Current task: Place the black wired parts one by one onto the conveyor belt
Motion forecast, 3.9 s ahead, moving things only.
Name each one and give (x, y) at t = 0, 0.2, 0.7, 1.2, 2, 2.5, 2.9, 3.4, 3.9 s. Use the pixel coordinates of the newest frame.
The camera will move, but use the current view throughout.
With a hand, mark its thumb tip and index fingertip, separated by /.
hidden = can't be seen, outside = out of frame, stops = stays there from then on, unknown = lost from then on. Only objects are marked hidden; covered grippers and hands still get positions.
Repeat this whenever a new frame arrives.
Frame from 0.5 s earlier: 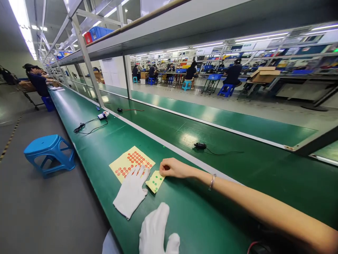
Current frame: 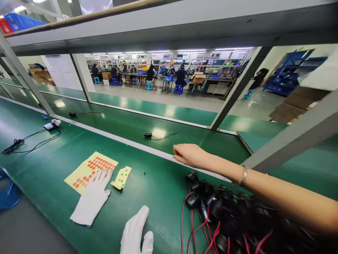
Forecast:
black pump with red wire: (192, 200) (192, 200) (190, 202) outside outside outside outside outside outside
left hand: (147, 229)/(148, 211) (160, 238)/(159, 215) (172, 227)/(178, 212) outside/(204, 250) outside outside (184, 237)/outside outside/(207, 253) outside
right hand: (171, 158)/(171, 155) (190, 183)/(193, 178) (192, 210)/(184, 194) outside outside outside outside outside/(215, 246) outside/(208, 245)

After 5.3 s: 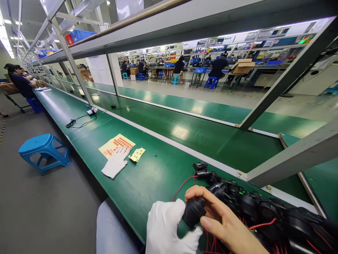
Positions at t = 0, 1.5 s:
left hand: (190, 223)/(183, 203) (186, 224)/(187, 219)

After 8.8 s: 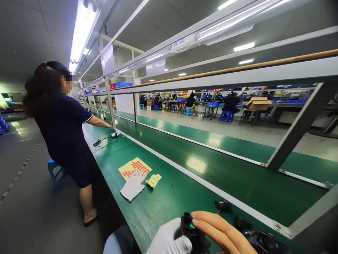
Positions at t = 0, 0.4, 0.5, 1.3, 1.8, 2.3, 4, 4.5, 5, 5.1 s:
black pump with red wire: (189, 228) (198, 236) (199, 232) (206, 223) (206, 230) (214, 231) (181, 151) stops
black pump with red wire: (223, 206) (223, 206) (223, 206) (223, 206) (223, 206) (223, 206) (224, 204) (201, 219) (211, 250) (211, 252)
left hand: (200, 238)/(206, 239) outside/(206, 240) (215, 252)/(207, 241) (196, 203)/(215, 243) (217, 249)/(206, 223) (214, 248)/(199, 212) (183, 213)/(186, 212) (209, 220)/(211, 219) outside/(221, 253) outside

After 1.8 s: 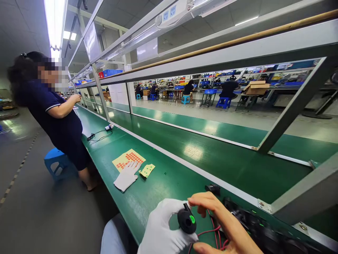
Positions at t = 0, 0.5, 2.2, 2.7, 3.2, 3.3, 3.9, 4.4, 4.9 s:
black pump with red wire: (186, 220) (193, 221) (131, 120) stops
black pump with red wire: (213, 190) (213, 190) (215, 188) (189, 205) (196, 233) (196, 234) (195, 206) (198, 210) (202, 227)
left hand: (199, 234)/(190, 210) (196, 234)/(183, 202) (173, 200)/(177, 198) (192, 209)/(195, 207) (206, 248)/(203, 237) (207, 247)/(203, 239) (186, 199)/(201, 216) (190, 208)/(210, 220) (204, 232)/(204, 214)
right hand: (193, 239)/(189, 204) (200, 227)/(190, 208) (203, 182)/(204, 178) (193, 215)/(185, 196) (202, 229)/(193, 229) (201, 235)/(191, 231) (195, 214)/(197, 206) (206, 223)/(198, 203) (208, 240)/(205, 209)

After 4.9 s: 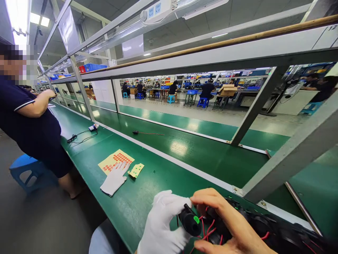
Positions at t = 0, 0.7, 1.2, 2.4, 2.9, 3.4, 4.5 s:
black pump with red wire: (190, 221) (197, 217) (172, 205) (185, 171) (205, 112) (182, 147) (142, 132)
left hand: (193, 226)/(193, 209) (199, 235)/(188, 199) (166, 200)/(187, 221) (178, 182)/(178, 175) (167, 180)/(170, 176) (171, 188)/(173, 182) (219, 247)/(220, 232)
right hand: (197, 234)/(194, 206) (206, 223)/(192, 202) (188, 197)/(183, 205) (188, 165)/(184, 179) (200, 114)/(201, 111) (186, 147)/(186, 146) (214, 244)/(220, 234)

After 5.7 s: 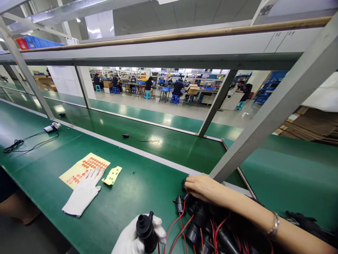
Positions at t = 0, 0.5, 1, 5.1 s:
black pump with red wire: (146, 232) (182, 241) outside (86, 186)
left hand: (140, 245)/(157, 224) (190, 249)/(193, 232) outside (196, 249)/(200, 248)

